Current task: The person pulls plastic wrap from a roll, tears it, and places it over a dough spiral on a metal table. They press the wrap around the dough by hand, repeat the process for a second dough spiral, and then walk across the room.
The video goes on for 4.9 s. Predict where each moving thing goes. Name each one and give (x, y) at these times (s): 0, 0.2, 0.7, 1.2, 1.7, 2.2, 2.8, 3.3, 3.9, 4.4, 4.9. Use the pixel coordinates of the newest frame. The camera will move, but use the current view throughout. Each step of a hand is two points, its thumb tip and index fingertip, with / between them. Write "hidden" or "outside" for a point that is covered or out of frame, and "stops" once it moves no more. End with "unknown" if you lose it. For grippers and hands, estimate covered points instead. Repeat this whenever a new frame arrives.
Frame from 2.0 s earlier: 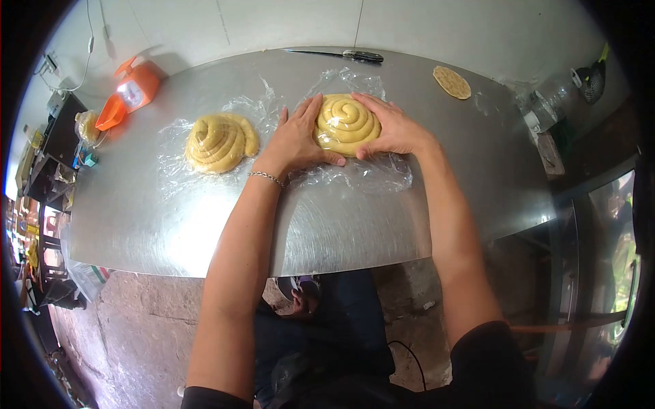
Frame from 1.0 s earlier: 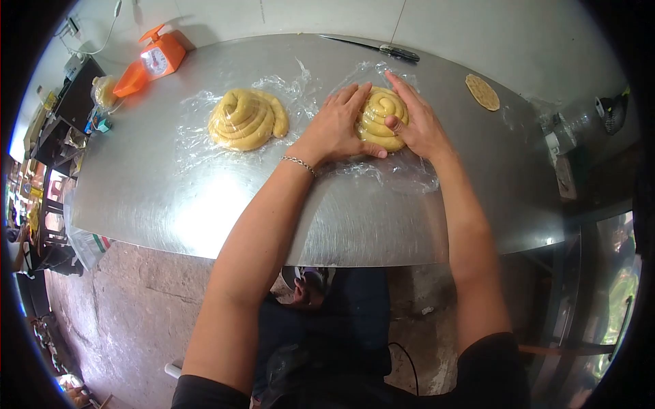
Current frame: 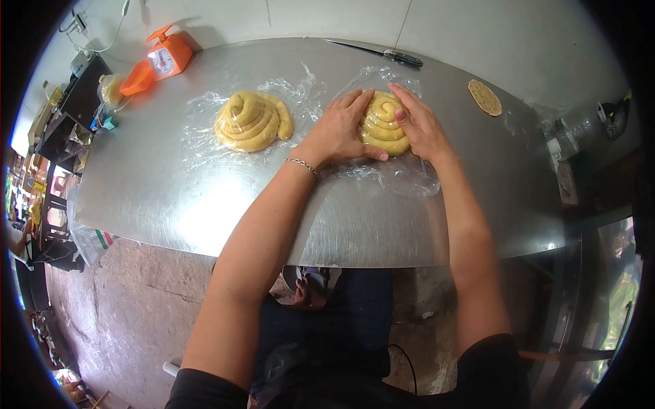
right hand: (395, 111)/(393, 86) (396, 109)/(392, 88) (385, 119)/(386, 83) (388, 111)/(390, 88) (379, 120)/(382, 86) (394, 106)/(392, 91) (374, 121)/(385, 86) (402, 108)/(420, 91) (399, 101)/(399, 87) (409, 95)/(399, 88) (423, 92)/(415, 80)

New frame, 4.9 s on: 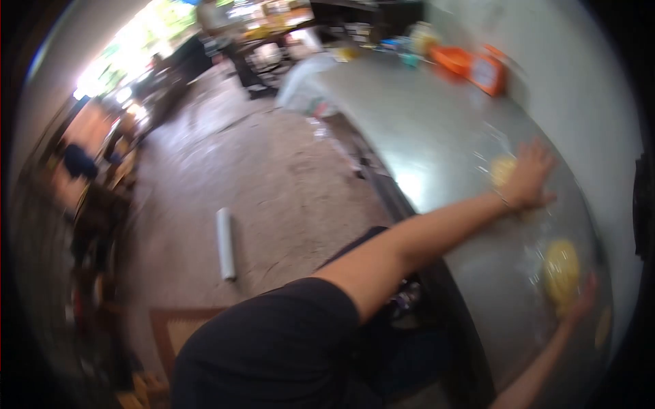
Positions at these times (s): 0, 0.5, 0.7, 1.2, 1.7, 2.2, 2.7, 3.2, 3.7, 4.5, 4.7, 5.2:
plastic-wrapped dough spiral: (504, 174) (526, 186) (526, 186) (519, 192) (519, 192) (519, 192) (519, 192) (519, 192) (519, 192) (524, 199) (524, 193) (525, 193)
left hand: (552, 202)/(553, 160) (526, 208)/(520, 157) (522, 218)/(520, 152) (515, 222)/(510, 154) (501, 227)/(493, 183) (498, 231)/(501, 199) (499, 237)/(501, 207) (498, 239)/(499, 209) (499, 239)/(499, 210) (537, 199)/(539, 162) (529, 199)/(532, 163) (533, 196)/(530, 166)

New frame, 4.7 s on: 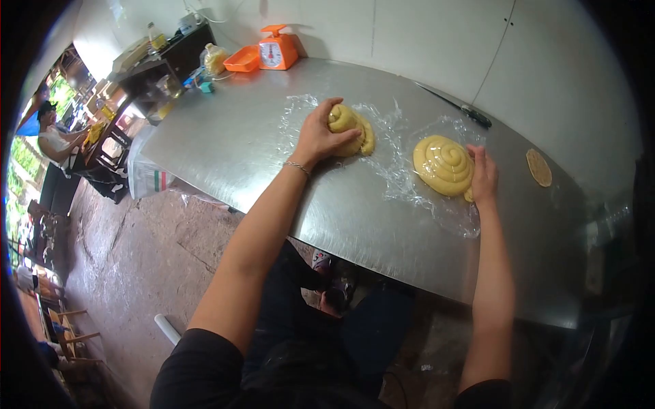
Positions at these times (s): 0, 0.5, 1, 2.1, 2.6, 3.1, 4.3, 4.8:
left hand: (357, 131)/(340, 100) (356, 127)/(340, 104) (351, 117)/(339, 105) (331, 104)/(335, 106) (330, 103)/(334, 107) (332, 104)/(335, 107) (316, 133)/(314, 122) (213, 286)/(209, 283)

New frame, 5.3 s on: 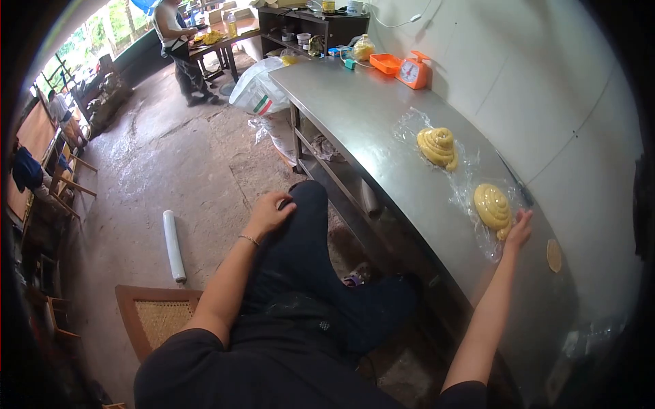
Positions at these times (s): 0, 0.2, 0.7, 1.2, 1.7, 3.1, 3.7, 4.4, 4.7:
left hand: (292, 206)/(288, 196) (293, 204)/(284, 184) (291, 205)/(281, 194) (261, 159)/(272, 184) (185, 108)/(196, 127) (80, 176)/(83, 183) (82, 185)/(86, 188) (44, 243)/(47, 245) (53, 244)/(57, 244)
right hand: (531, 212)/(521, 210) (533, 216)/(523, 214) (525, 161)/(521, 168) (285, 82)/(292, 86) (259, 92)/(265, 96) (132, 115)/(137, 116) (72, 145)/(75, 145) (72, 174)/(77, 173) (51, 203)/(54, 202)

